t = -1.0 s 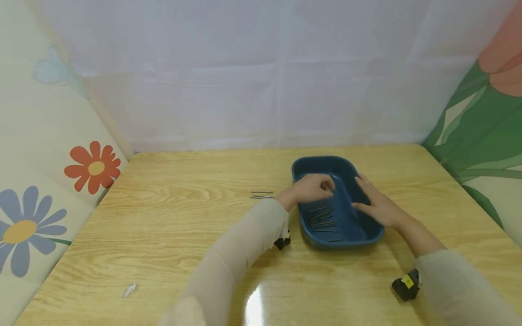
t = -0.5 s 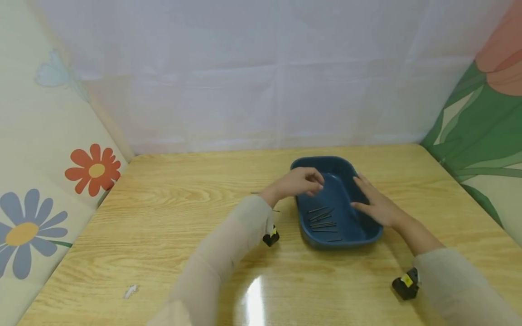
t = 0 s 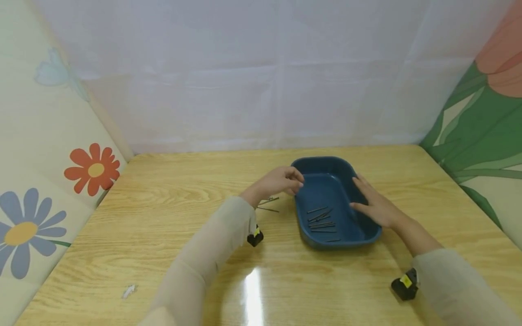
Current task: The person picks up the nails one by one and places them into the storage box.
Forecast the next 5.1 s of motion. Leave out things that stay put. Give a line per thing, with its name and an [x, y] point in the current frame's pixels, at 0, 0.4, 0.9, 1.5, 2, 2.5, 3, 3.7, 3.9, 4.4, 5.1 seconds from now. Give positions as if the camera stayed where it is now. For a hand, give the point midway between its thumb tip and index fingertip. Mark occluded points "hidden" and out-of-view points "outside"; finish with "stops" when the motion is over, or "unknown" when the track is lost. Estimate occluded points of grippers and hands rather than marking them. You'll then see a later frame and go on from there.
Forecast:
thin dark metal nail: [262, 192] [262, 192] [262, 192] [262, 192] [262, 192] [267, 192] [263, 187] [272, 180] [275, 179] [284, 177] [299, 177]
left hand: [308, 182] [299, 184] [284, 186] [272, 189] [269, 191] [266, 193] [266, 191] [275, 185] [279, 184] [289, 183] [305, 185]

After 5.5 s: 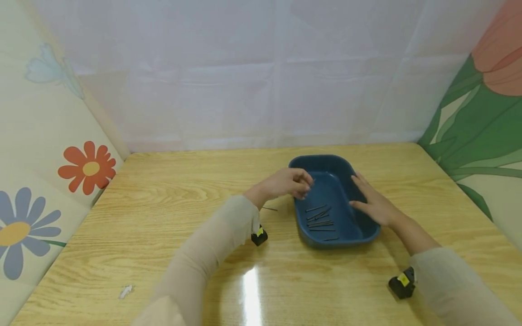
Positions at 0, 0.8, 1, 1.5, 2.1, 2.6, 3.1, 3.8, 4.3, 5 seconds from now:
thin dark metal nail: [305, 183] [320, 197] [323, 201] [324, 204] [325, 210] [325, 223] stops
left hand: [316, 187] [328, 201] [328, 204] [327, 207] [325, 209] [330, 207] [333, 202] [310, 190] [291, 189] [275, 191]

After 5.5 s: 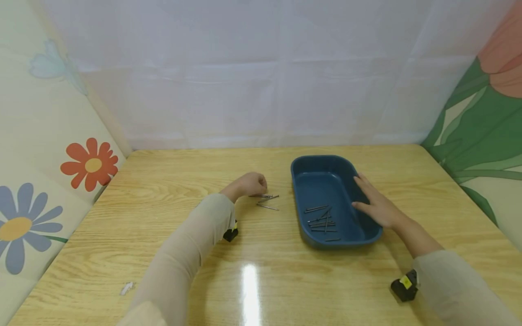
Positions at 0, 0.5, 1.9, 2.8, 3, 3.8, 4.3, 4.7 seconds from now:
thin dark metal nail: [266, 196] [266, 195] [271, 188] [288, 183] [297, 182] [315, 196] [327, 205] [325, 209]
left hand: [270, 192] [268, 192] [274, 190] [294, 188] [302, 187] [332, 200] [327, 207] [317, 209]

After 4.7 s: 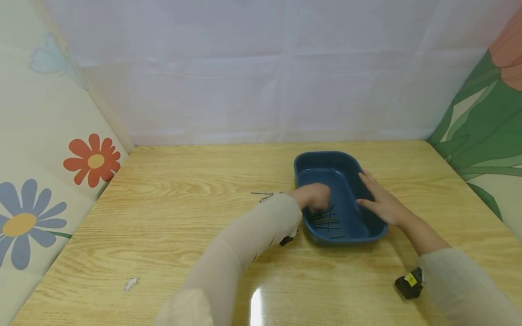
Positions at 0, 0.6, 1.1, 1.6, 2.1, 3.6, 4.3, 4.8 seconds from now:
left hand: [320, 206] [325, 208] [332, 204] [340, 201] [316, 192] [271, 191] [268, 194] [267, 194]

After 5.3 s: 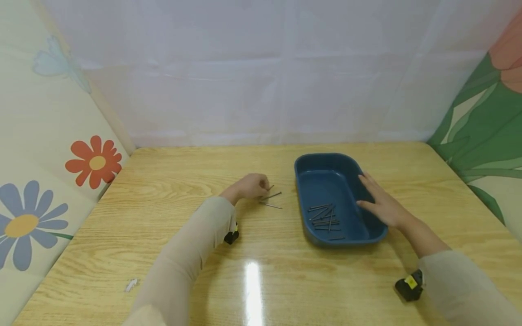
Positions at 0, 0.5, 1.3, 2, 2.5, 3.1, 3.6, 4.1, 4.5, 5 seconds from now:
thin dark metal nail: [270, 187] [278, 185] [292, 185] hidden hidden hidden [333, 209] [331, 212] [328, 216] [326, 215]
left hand: [272, 193] [280, 190] [295, 189] [313, 191] [326, 197] [336, 203] [332, 210] [330, 213] [332, 212] [339, 210]

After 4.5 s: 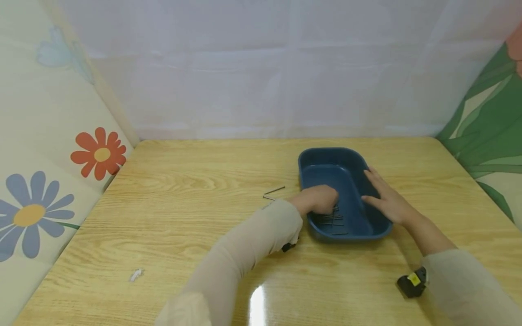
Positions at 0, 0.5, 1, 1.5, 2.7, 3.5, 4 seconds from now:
left hand: [334, 208] [342, 206] [347, 195] [336, 187] [295, 186] [282, 187] [281, 192]

